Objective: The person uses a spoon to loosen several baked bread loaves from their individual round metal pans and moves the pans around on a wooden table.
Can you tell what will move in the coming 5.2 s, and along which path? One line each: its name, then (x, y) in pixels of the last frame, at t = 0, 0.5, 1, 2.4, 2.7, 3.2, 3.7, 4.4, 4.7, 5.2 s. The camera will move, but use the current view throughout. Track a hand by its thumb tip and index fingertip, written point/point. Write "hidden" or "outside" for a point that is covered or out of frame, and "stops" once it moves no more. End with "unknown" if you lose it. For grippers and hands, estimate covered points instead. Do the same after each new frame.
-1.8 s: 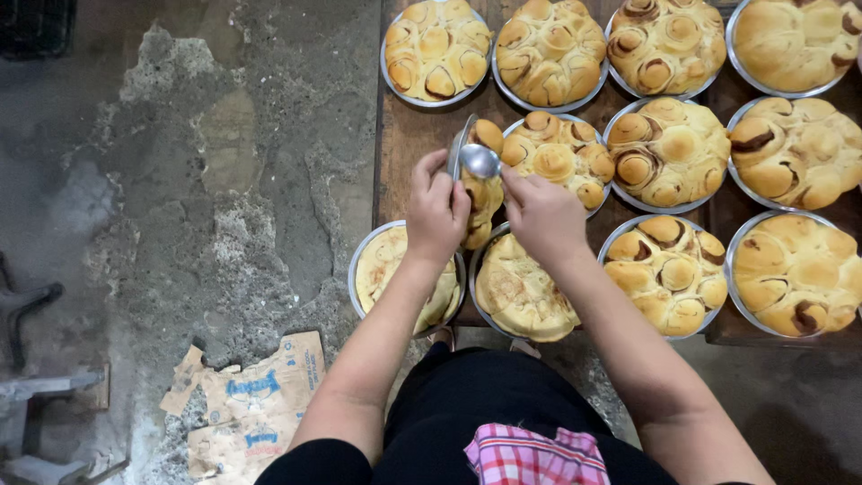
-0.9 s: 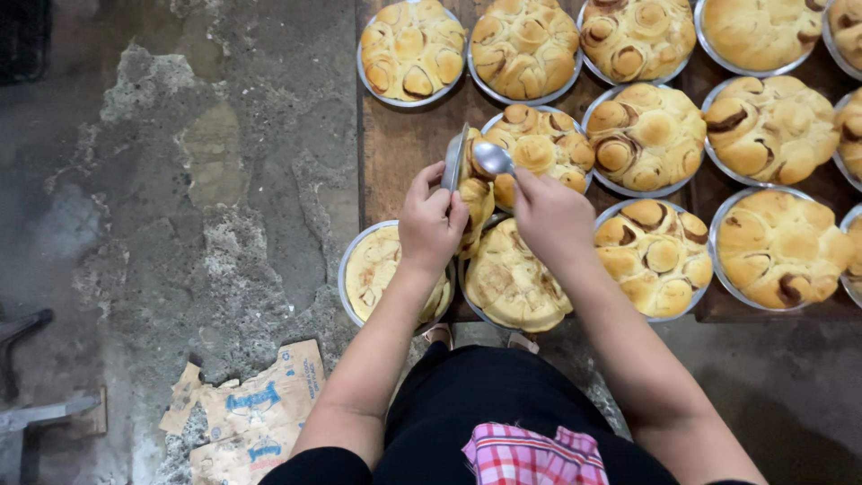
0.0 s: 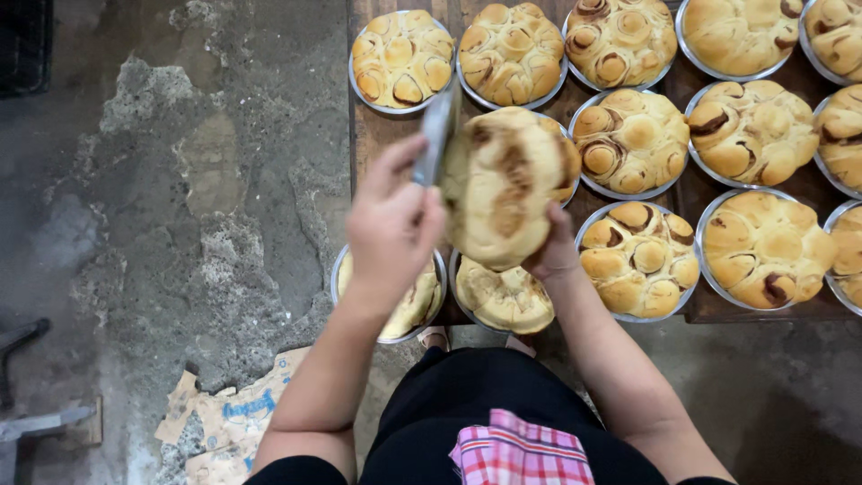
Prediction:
metal spoon: (522, 151) (546, 142) (547, 129) (558, 177) (417, 128) (476, 170) (550, 264) (612, 286) (601, 252) (739, 292)
round baked bread loaf: (509, 186) (469, 170) (438, 167) (361, 148) stops
round metal pan: hidden (425, 163) (424, 165) (377, 174) stops
round baked bread loaf: (403, 59) (403, 59) (403, 59) (337, 3) (283, 5) (434, 115) (561, 212) (619, 242) (642, 238) (631, 283)
round metal pan: (403, 62) (403, 62) (403, 62) (334, 10) (269, 10) (418, 112) (548, 208) (600, 234) (619, 229) (612, 262)
left hand: (437, 193)/(423, 208) (392, 194)/(407, 188) (375, 192)/(388, 186) (338, 33)/(342, 34) (321, 89)/(315, 73) (441, 185)/(428, 187) (499, 230)/(512, 208) (533, 273)/(551, 243) (541, 284)/(553, 263) (529, 294)/(535, 264)
right hand: (554, 203)/(512, 179) (549, 147)/(509, 159) (542, 153)/(544, 149) (560, 211)/(554, 217) (438, 153)/(445, 155) (495, 198)/(502, 203) (570, 296)/(574, 302) (629, 323)/(630, 322) (621, 285)/(627, 295) (694, 285)/(665, 268)

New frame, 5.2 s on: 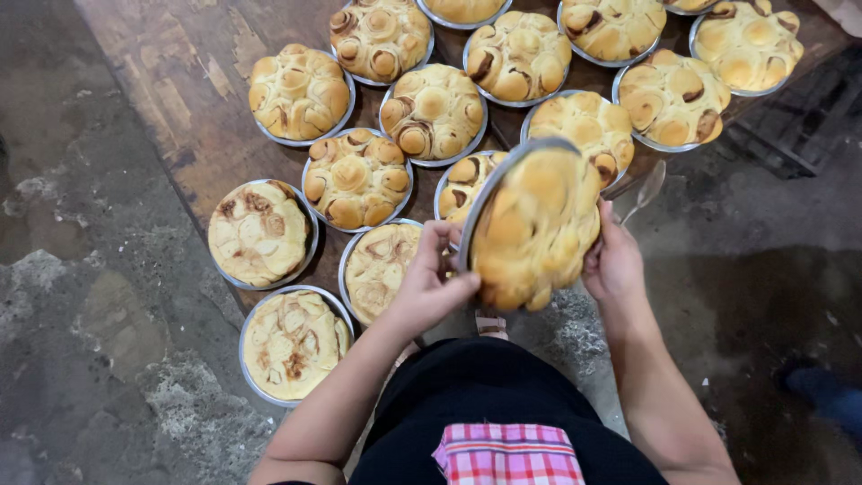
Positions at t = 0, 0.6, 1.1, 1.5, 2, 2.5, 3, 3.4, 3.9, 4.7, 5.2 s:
metal spoon: (649, 189) (538, 184) (533, 190) (545, 192) (573, 219) (577, 195) (602, 186) (577, 201) (527, 230) (543, 243) (536, 237)
round baked bread loaf: (536, 226) (525, 195) (528, 193) (537, 198) (385, 157) (285, 269) (406, 219) (518, 238) (524, 236) (536, 238) (537, 244)
round metal pan: (512, 216) (500, 187) (506, 185) (512, 189) (366, 163) (276, 280) (392, 226) (499, 244) (504, 246) (514, 239) (513, 245)
left hand: (471, 279)/(464, 248) (486, 257)/(474, 258) (491, 263)/(482, 266) (494, 267)/(478, 276) (341, 247)/(335, 229) (262, 369)/(256, 363) (357, 286)/(358, 276) (489, 278)/(488, 275) (538, 290)/(532, 292) (533, 260)/(519, 255) (538, 274)/(525, 269)
right hand: (612, 201)/(583, 197) (567, 215)/(565, 183) (563, 219)/(564, 197) (579, 218)/(579, 199) (565, 243)/(563, 238) (561, 219)/(560, 220) (573, 207)/(573, 205) (553, 169)/(547, 170) (559, 239)/(550, 227) (572, 247)/(562, 238) (567, 243)/(559, 235)

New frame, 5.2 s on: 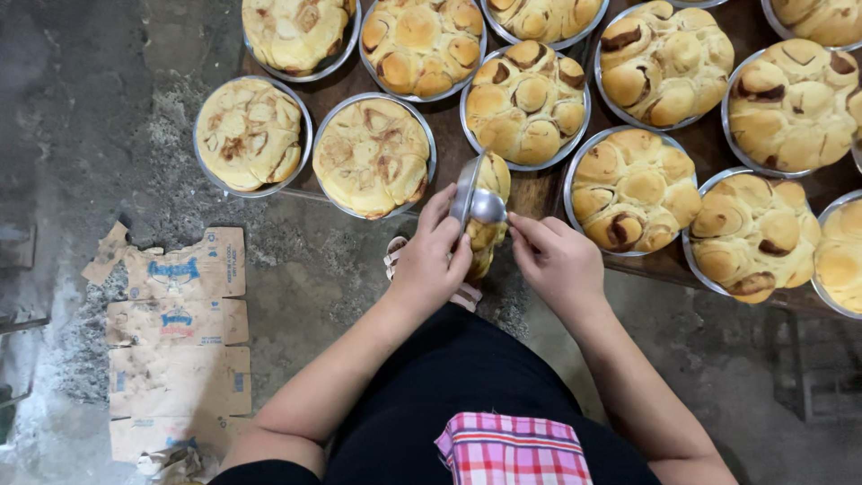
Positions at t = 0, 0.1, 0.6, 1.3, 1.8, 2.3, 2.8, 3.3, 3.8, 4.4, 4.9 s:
metal spoon: (490, 207) (495, 210) (483, 203) (477, 206) (484, 196) (478, 194) (478, 198) (478, 201) (492, 193) (514, 160) (532, 134)
round baked bread loaf: (489, 216) (494, 219) (489, 198) (481, 206) (488, 199) (485, 195) (484, 200) (484, 209) (487, 216) (527, 213) (470, 192)
round metal pan: (467, 202) (473, 206) (466, 187) (464, 188) (467, 187) (462, 185) (460, 191) (465, 190) (466, 191) (441, 206) (462, 189)
left hand: (469, 242)/(463, 231) (469, 249)/(461, 240) (465, 216)/(461, 204) (465, 204)/(460, 199) (471, 220)/(460, 219) (465, 215)/(457, 209) (464, 218)/(452, 207) (466, 214)/(458, 213) (464, 216)/(460, 207) (428, 206)/(421, 218) (394, 187)/(411, 185)
right hand: (512, 232)/(511, 220) (513, 232)/(511, 219) (503, 224)/(498, 207) (497, 231)/(493, 210) (504, 219)/(501, 201) (498, 217)/(495, 199) (497, 226)/(494, 205) (495, 224)/(493, 206) (508, 215)/(511, 202) (578, 232)/(537, 190) (533, 165)/(505, 165)

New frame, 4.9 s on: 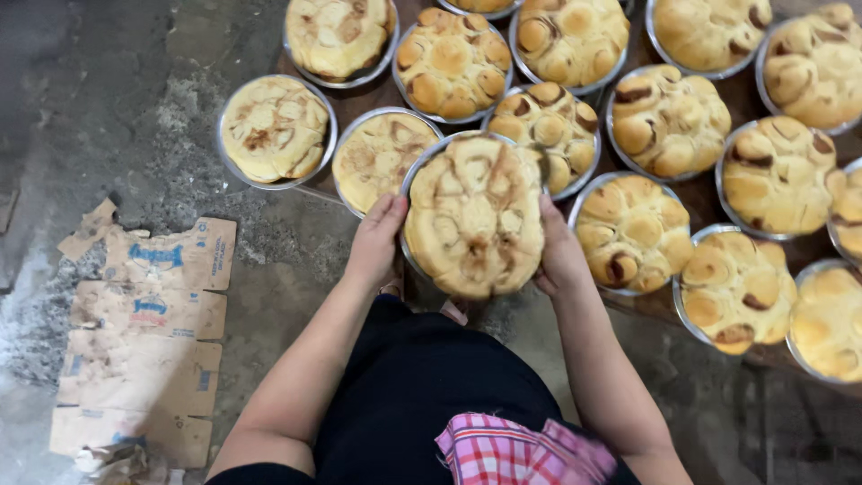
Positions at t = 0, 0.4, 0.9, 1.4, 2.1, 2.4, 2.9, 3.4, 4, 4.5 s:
metal spoon: (543, 168) (547, 119) (549, 170) (550, 207) (511, 224) (492, 233) (472, 238) (483, 239) (494, 245) (474, 262)
round baked bread loaf: (475, 216) (446, 168) outside outside stops
round metal pan: (469, 212) (449, 170) outside outside stops
round baked bread loaf: (453, 63) (453, 63) (453, 63) (453, 63) (398, 78) (427, 220) (463, 241) (477, 230) (478, 236) (469, 231)
round metal pan: (453, 67) (453, 67) (453, 67) (453, 67) (384, 79) (405, 223) (445, 240) (456, 229) (457, 232) (444, 225)
left hand: (404, 201)/(420, 201) (358, 163)/(377, 152) outside (361, 89)/(366, 99) (352, 90)/(352, 92) (380, 223)/(379, 216) (439, 245)/(430, 243) (460, 273)/(449, 267) (463, 259)/(445, 257) (451, 259)/(444, 253)
right hand: (541, 198)/(512, 194) (540, 151)/(536, 146) (538, 230)/(530, 232) (529, 226)/(523, 226) (511, 224)/(504, 230) (518, 263)/(514, 244) (502, 267)/(490, 241) (508, 269)/(502, 244) (514, 273)/(511, 251) (501, 284)/(489, 261)

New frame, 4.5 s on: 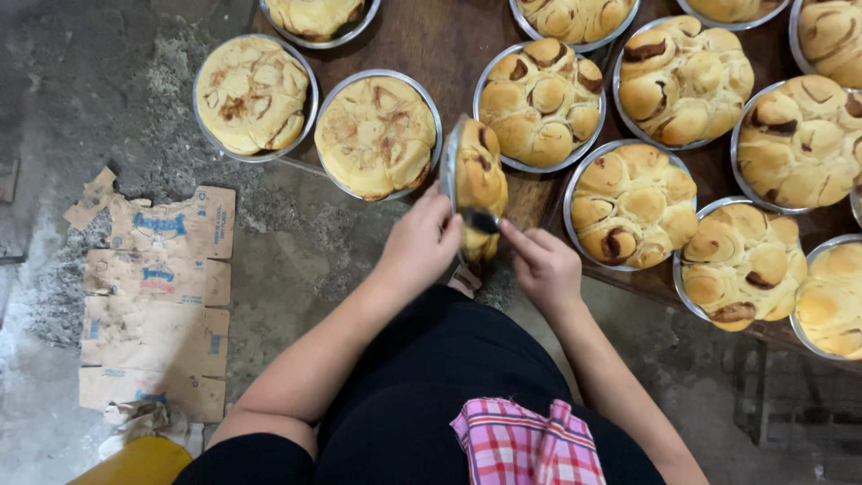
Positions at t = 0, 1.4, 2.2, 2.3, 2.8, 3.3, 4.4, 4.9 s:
metal spoon: (485, 222) (611, 167) (568, 33) (559, 17) outside hidden (472, 198) (475, 209)
round baked bread loaf: (480, 189) (529, 167) (419, 91) (413, 73) outside outside outside outside
round metal pan: (453, 182) (420, 172) (418, 104) (412, 72) outside (452, 11) outside outside
round baked bread loaf: outside outside outside outside outside outside (462, 153) (471, 153)
round metal pan: outside outside outside outside outside outside (441, 163) (447, 159)
left hand: (459, 219)/(452, 213) (396, 201)/(377, 213) (364, 141)/(371, 142) (361, 123)/(367, 122) (377, 40)/(385, 47) (413, 48)/(409, 50) (438, 161)/(429, 167) (447, 163)/(434, 169)
right hand: (514, 246)/(501, 222) (573, 228)/(558, 169) (515, 78)/(504, 61) (509, 72)/(503, 46) outside outside (500, 214)/(505, 209) (499, 215)/(502, 214)

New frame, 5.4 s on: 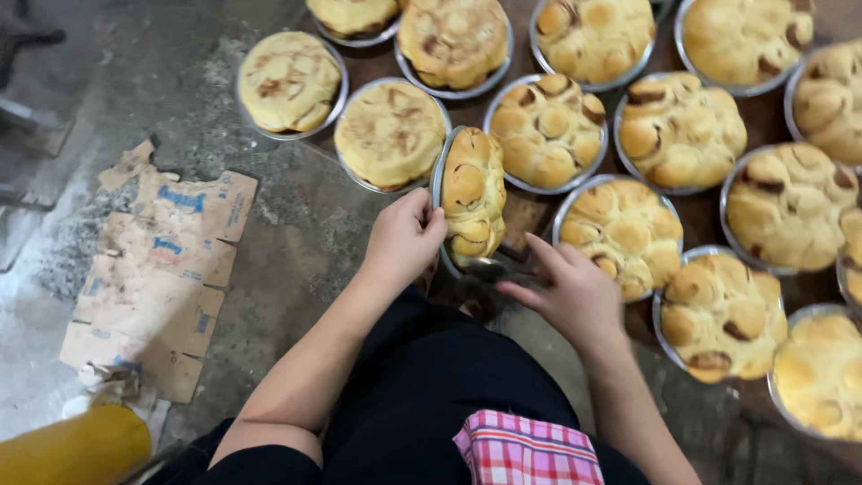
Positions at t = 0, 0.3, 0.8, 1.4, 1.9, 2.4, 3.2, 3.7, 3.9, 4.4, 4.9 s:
metal spoon: (490, 271) (488, 242) (620, 147) (575, 164) (542, 176) (547, 186) (643, 167) (635, 146) (632, 136) (561, 144) (641, 245)
round baked bread loaf: (474, 194) (492, 183) (559, 151) (534, 192) (520, 209) (515, 210) (566, 204) (611, 183) (514, 165) (508, 131) outside
round metal pan: (451, 201) (465, 183) (479, 168) (504, 185) (502, 186) (481, 203) (437, 186) (404, 168) (485, 176) (526, 128) outside
left hand: (441, 211)/(426, 216) (461, 218)/(453, 214) (502, 204)/(489, 203) (489, 253)/(479, 246) (502, 218)/(491, 206) (482, 224)/(467, 224) (387, 185)/(387, 191) (346, 186)/(350, 186) (409, 191)/(418, 192) (429, 162)/(448, 153) outside
right hand: (507, 289)/(530, 238) (480, 269)/(533, 165) (562, 188)/(581, 99) (556, 194)/(578, 148) (508, 224)/(546, 181) (523, 233)/(539, 191) (637, 220)/(598, 185) (661, 209)/(623, 166) (614, 175)/(578, 142) (573, 166)/(593, 129) (626, 264)/(625, 256)

